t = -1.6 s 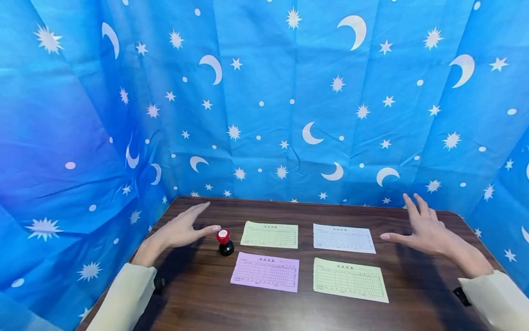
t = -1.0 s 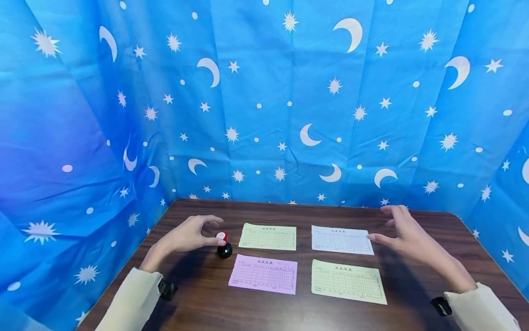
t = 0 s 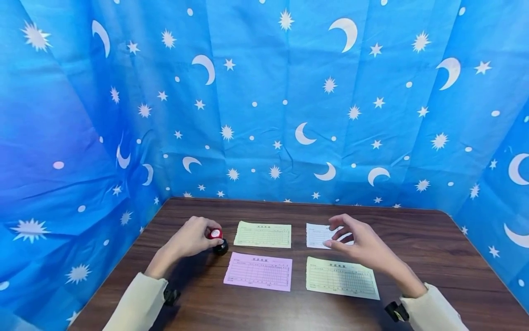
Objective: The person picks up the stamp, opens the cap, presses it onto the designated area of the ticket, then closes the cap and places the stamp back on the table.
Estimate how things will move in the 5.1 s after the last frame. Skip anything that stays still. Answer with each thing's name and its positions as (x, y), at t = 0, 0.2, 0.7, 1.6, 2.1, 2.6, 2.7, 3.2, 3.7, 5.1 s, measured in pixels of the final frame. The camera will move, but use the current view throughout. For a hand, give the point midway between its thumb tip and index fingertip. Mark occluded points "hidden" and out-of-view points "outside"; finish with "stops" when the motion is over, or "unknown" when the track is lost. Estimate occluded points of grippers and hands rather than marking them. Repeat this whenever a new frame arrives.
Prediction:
red-handled stamp: (218, 240) (219, 231) (244, 228) (273, 230) (279, 229) (278, 229) (278, 229) (276, 231) (270, 234) (217, 213)
round black stamp cap: (221, 251) (226, 241) (258, 232) (288, 231) (294, 230) (294, 230) (294, 230) (292, 232) (288, 235) (266, 240)
left hand: (212, 233) (212, 228) (232, 227) (257, 229) (263, 228) (262, 227) (261, 228) (260, 229) (252, 232) (200, 213)
right hand: (314, 232) (309, 232) (299, 232) (279, 228) (280, 226) (279, 226) (279, 226) (276, 228) (273, 233) (250, 241)

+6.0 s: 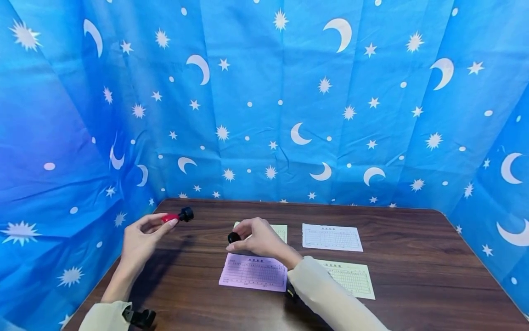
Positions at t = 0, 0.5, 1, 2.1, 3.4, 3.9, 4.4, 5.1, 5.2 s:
red-handled stamp: (179, 216) (175, 220) (172, 221) (168, 223) (177, 225) (177, 228) (186, 231) (206, 225) (212, 224)
round black stamp cap: (233, 237) (213, 246) (206, 253) stops
left hand: (162, 216) (159, 221) (156, 221) (151, 224) (160, 225) (162, 227) (170, 228) (190, 223) (196, 222)
right hand: (219, 241) (200, 247) (194, 253) (193, 255) (244, 233) (262, 238) (269, 238) unknown

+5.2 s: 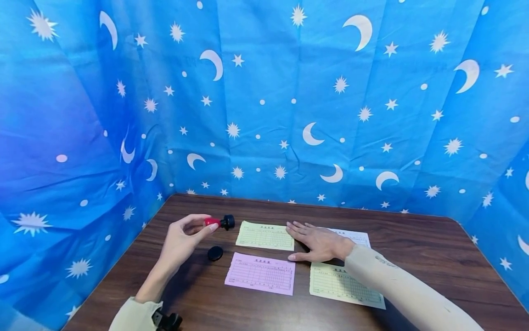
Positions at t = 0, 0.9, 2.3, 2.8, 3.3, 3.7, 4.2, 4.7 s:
red-handled stamp: (220, 222) (256, 227) (281, 229) stops
left hand: (204, 219) (246, 219) (273, 222) (277, 224) stops

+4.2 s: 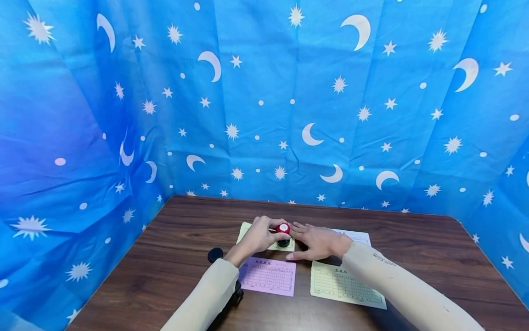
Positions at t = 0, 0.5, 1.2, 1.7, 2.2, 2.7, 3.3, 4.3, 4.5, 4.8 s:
red-handled stamp: (283, 233) (283, 232) (281, 231) (265, 227) (257, 229) (255, 230) (253, 233) (268, 236) (273, 236) (286, 234)
left hand: (277, 227) (277, 227) (275, 227) (260, 222) (251, 224) (248, 224) (247, 227) (262, 231) (267, 231) (279, 228)

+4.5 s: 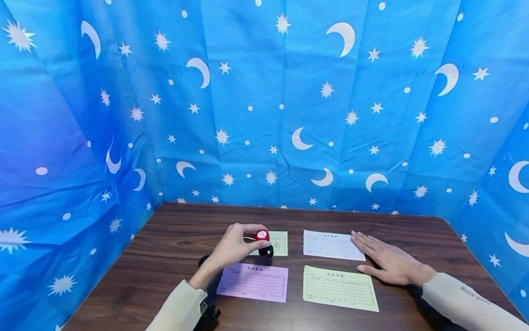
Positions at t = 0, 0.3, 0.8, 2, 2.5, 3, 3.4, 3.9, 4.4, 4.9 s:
red-handled stamp: (264, 241) (277, 238) (304, 235) (348, 234) (352, 237) (354, 239) stops
left hand: (258, 236) (270, 233) (297, 230) (340, 230) (344, 231) (345, 234) stops

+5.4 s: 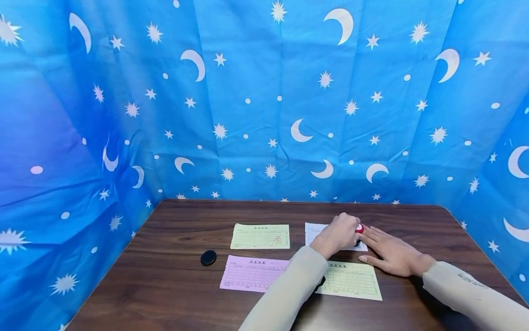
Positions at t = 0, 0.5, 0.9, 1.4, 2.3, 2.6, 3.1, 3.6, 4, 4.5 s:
red-handled stamp: (359, 231) (358, 231) (357, 232) (351, 223) (321, 228) (302, 239) (279, 242) (267, 249) (263, 256) (260, 256)
left hand: (347, 229) (347, 230) (347, 228) (344, 218) (312, 222) (295, 235) (272, 240) (261, 245) (258, 253) (255, 253)
right hand: (344, 244) (344, 245) (344, 245) (344, 243) (342, 242) (343, 242) (328, 253) (288, 276) (273, 282) (267, 282)

